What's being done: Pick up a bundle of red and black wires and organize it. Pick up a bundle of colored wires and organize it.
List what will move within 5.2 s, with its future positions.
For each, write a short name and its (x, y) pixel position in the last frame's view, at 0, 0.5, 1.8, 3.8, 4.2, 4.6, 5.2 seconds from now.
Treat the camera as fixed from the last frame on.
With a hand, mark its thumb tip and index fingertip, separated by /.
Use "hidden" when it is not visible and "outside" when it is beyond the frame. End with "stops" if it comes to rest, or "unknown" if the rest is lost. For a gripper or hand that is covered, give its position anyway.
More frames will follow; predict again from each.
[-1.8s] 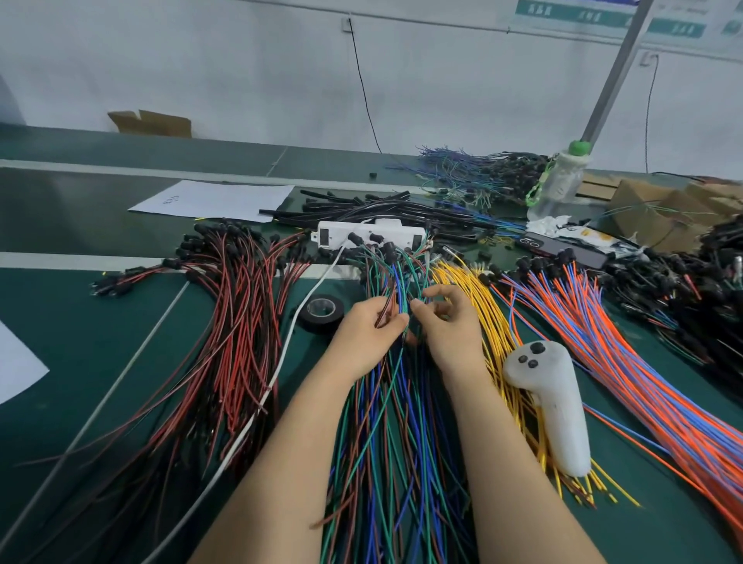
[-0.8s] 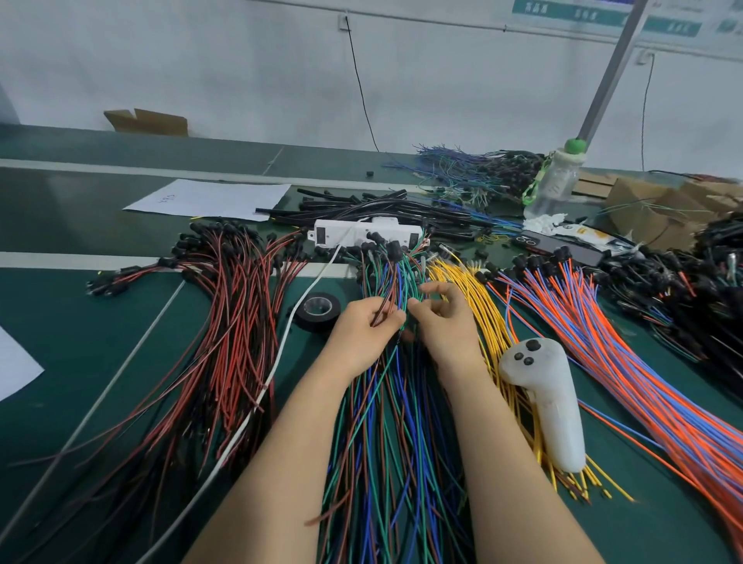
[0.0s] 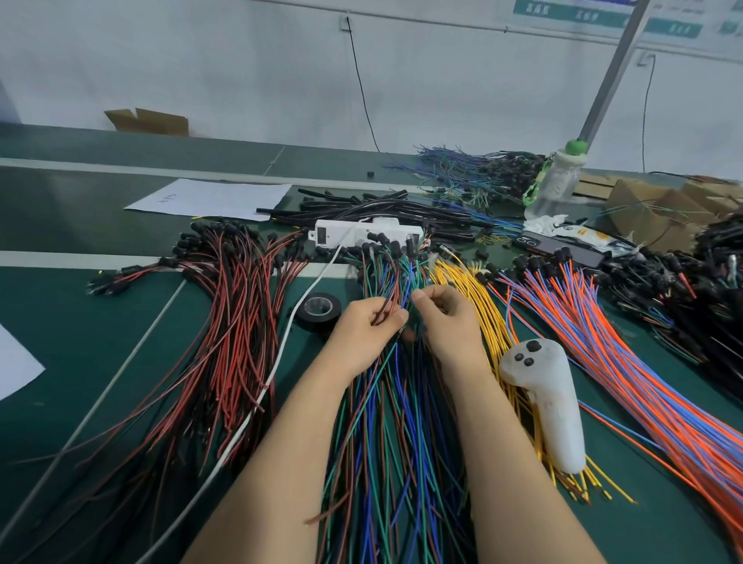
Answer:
bundle of multicolored wires: (384, 310) (355, 319) (375, 331) (375, 267) (449, 318) (461, 314) (476, 288)
left hand: (406, 309)/(408, 325) (361, 272)/(373, 253) (388, 296)/(413, 300) (398, 176)/(409, 184) (454, 270)/(468, 276) (466, 277)/(480, 282) (467, 233)/(484, 238)
right hand: (415, 290)/(414, 302) (469, 300)/(454, 290) (440, 302)/(451, 300) (458, 298)/(454, 296) (496, 311)/(496, 319) (499, 278)/(496, 272) (517, 256)/(508, 275)

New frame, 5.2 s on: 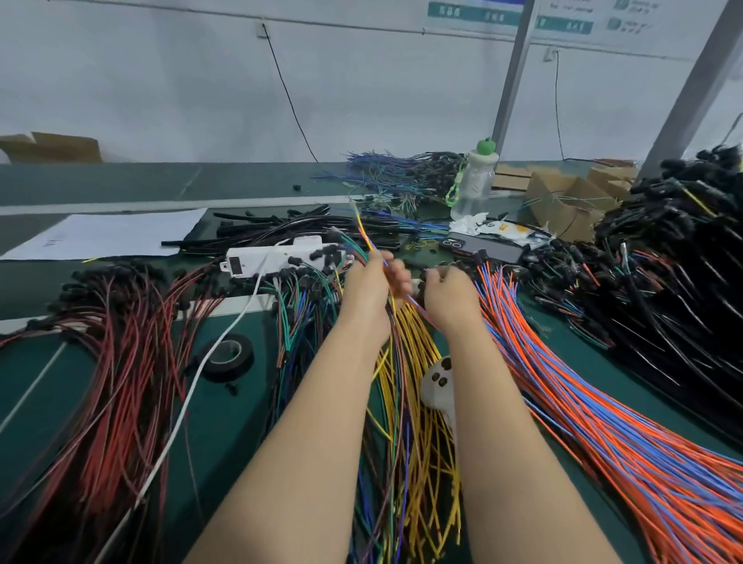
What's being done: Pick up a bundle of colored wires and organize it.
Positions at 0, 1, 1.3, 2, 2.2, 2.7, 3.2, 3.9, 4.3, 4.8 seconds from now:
bundle of multicolored wires: (391, 308) (327, 281) (379, 305) (396, 342) (384, 342) (392, 339) (397, 332) (408, 348) (411, 351) (446, 361)
left hand: (376, 252)/(391, 257) (304, 184)/(346, 247) (341, 324)/(355, 359) (300, 375)/(309, 380) (265, 376)/(276, 382) (295, 350)/(298, 356) (299, 341)/(307, 367) (251, 319)/(289, 330) (272, 317)/(314, 326) (325, 357)/(331, 354)
right hand: (432, 267)/(428, 287) (360, 162)/(348, 220) (457, 217)/(430, 255) (399, 290)/(379, 315) (352, 302)/(334, 327) (367, 292)/(343, 320) (347, 296)/(320, 326) (352, 298)/(323, 327) (354, 301)/(320, 334) (403, 305)/(372, 325)

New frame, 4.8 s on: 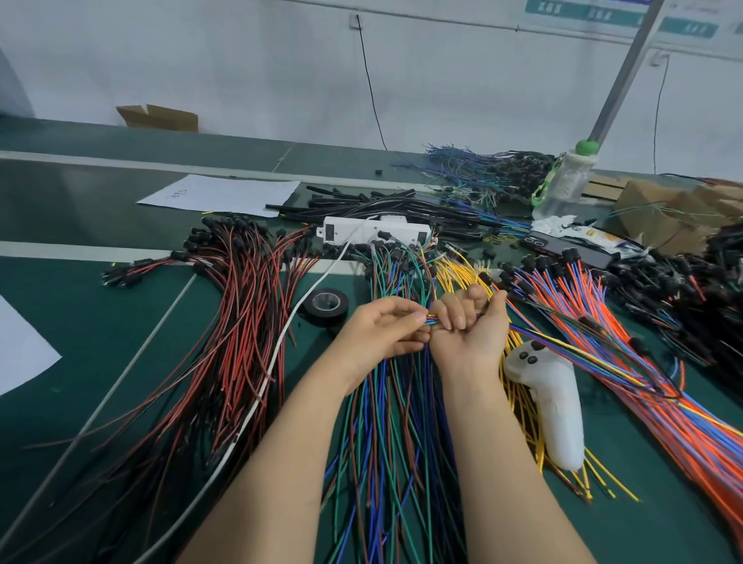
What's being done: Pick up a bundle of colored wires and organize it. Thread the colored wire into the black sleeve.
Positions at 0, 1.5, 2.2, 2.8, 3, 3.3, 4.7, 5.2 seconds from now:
bundle of multicolored wires: (543, 338) (550, 345) (550, 342) (554, 345) (555, 343) (555, 304) (536, 217) (590, 257)
bunch of black sleeves: (377, 208) (377, 208) (377, 208) (377, 208) (377, 208) (377, 208) (380, 164) (393, 199)
left hand: (423, 317)/(429, 315) (426, 325)/(426, 320) (393, 280)/(417, 282) (427, 301)/(439, 303) (435, 309)/(440, 314) (430, 263)/(439, 266) (376, 169)/(378, 160) (419, 216)/(405, 201)
right hand: (499, 284)/(473, 294) (512, 290)/(483, 296) (498, 286)/(468, 294) (501, 286)/(474, 296) (505, 288)/(480, 298) (511, 255)/(489, 256) (503, 196)/(482, 191) (544, 219)/(518, 215)

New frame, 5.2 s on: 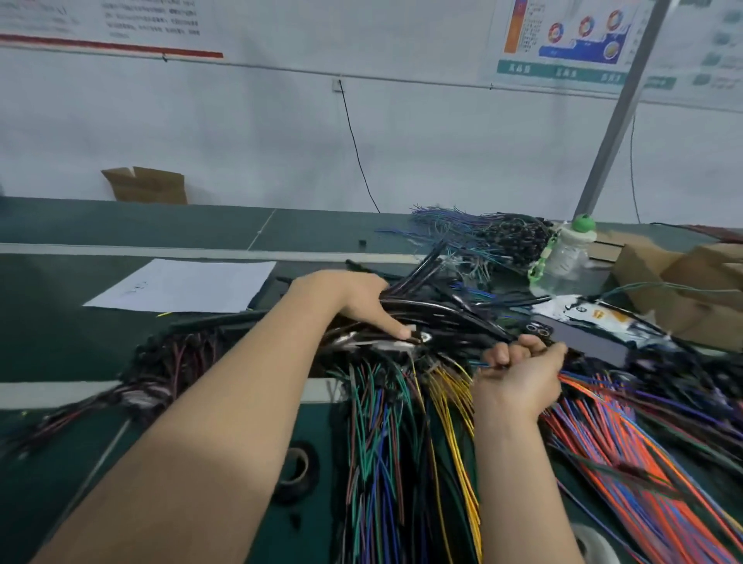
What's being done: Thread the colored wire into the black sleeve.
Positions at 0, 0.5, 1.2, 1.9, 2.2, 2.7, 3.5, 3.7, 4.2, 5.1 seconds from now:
bundle of multicolored wires: (621, 401) (635, 495) (630, 531) (624, 523) (629, 532) (620, 513) (629, 551) (628, 551) (629, 552) (635, 550)
bunch of black sleeves: (371, 320) (373, 390) (365, 436) (345, 517) stops
single black sleeve: hidden hidden (379, 428) (343, 477) (357, 494) (299, 437) (263, 484) (274, 473) (283, 472) (294, 474)
left hand: (404, 336)/(388, 306) (361, 401)/(368, 341) (408, 422)/(413, 390) (374, 462)/(386, 500) (373, 486)/(380, 520) (429, 444)/(432, 429) (389, 441)/(400, 449) (404, 454)/(416, 449) (414, 459)/(427, 457) (428, 478)/(435, 483)
right hand: (555, 339)/(524, 340) (535, 409)/(502, 422) (518, 440)/(480, 453) (502, 416)/(485, 443) (518, 418)/(489, 429) (462, 414)/(464, 441) (535, 442)/(514, 461) (541, 441)/(521, 458) (547, 440)/(516, 455) (573, 448)/(518, 450)

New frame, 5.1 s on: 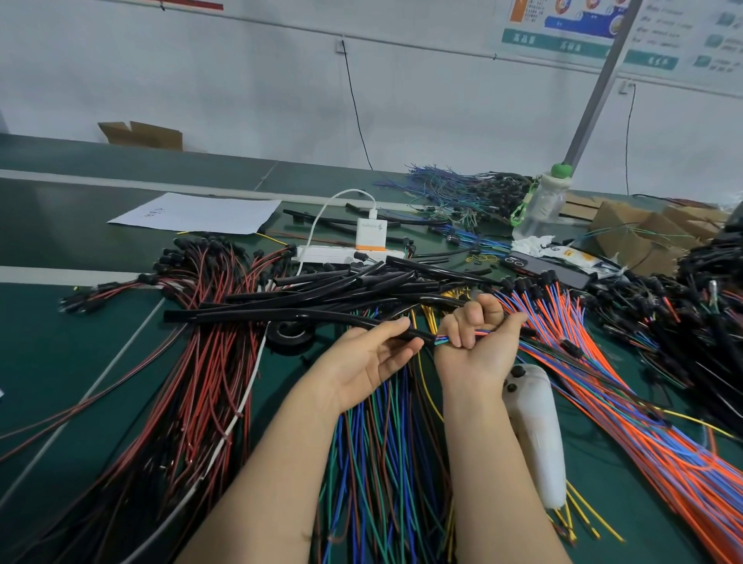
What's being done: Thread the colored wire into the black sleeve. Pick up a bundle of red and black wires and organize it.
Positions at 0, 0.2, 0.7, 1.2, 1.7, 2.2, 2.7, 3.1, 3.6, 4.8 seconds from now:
single black sleeve: (308, 315) (311, 317) (303, 321) (308, 318) (303, 324) (298, 328) (298, 329) (301, 325) (305, 331) (317, 333)
left hand: (411, 321)/(416, 328) (411, 321)/(418, 327) (403, 312)/(412, 318) (407, 317)/(412, 323) (406, 315)/(411, 315) (410, 316)/(418, 312) (412, 316)/(416, 312) (415, 314)/(426, 312) (419, 318)/(431, 313) (441, 337)/(458, 351)
right hand: (523, 306)/(479, 296) (526, 309)/(483, 298) (501, 300)/(478, 295) (517, 302)/(486, 293) (521, 307)/(487, 299) (521, 306)/(483, 296) (504, 302)/(466, 289) (492, 299)/(456, 285) (440, 298)/(430, 280) (492, 299)/(460, 281)

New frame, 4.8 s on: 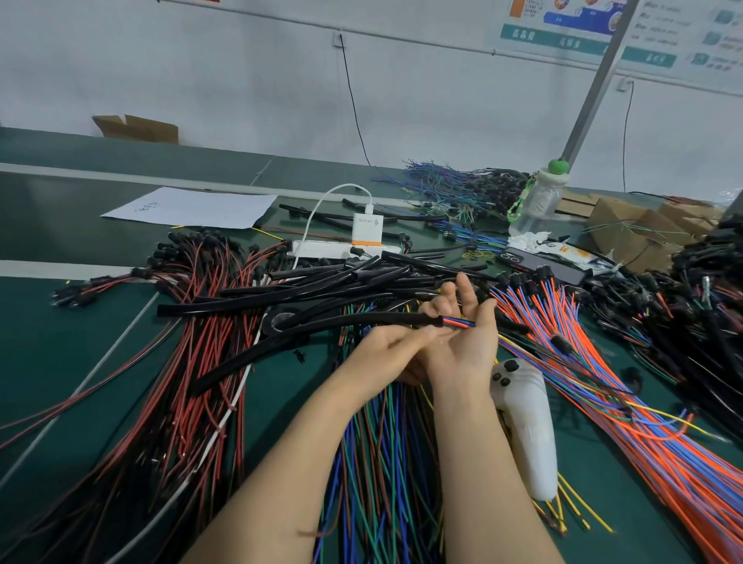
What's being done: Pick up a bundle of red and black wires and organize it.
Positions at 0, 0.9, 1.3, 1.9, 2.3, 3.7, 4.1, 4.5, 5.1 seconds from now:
single black sleeve: (311, 327) (305, 331) (303, 333) (304, 337) (303, 339) (302, 342) (300, 342) (300, 346) (305, 344)
left hand: (436, 332)/(452, 345) (425, 346)/(442, 363) (431, 345)/(434, 340) (437, 349)/(436, 349) (430, 347)/(422, 361) (433, 344)/(428, 349) (415, 325)/(418, 334) (435, 343)/(434, 345) (433, 343)/(430, 349)
right hand: (486, 294)/(454, 276) (484, 286)/(439, 273) (487, 292)/(443, 277) (488, 297)/(442, 280) stops

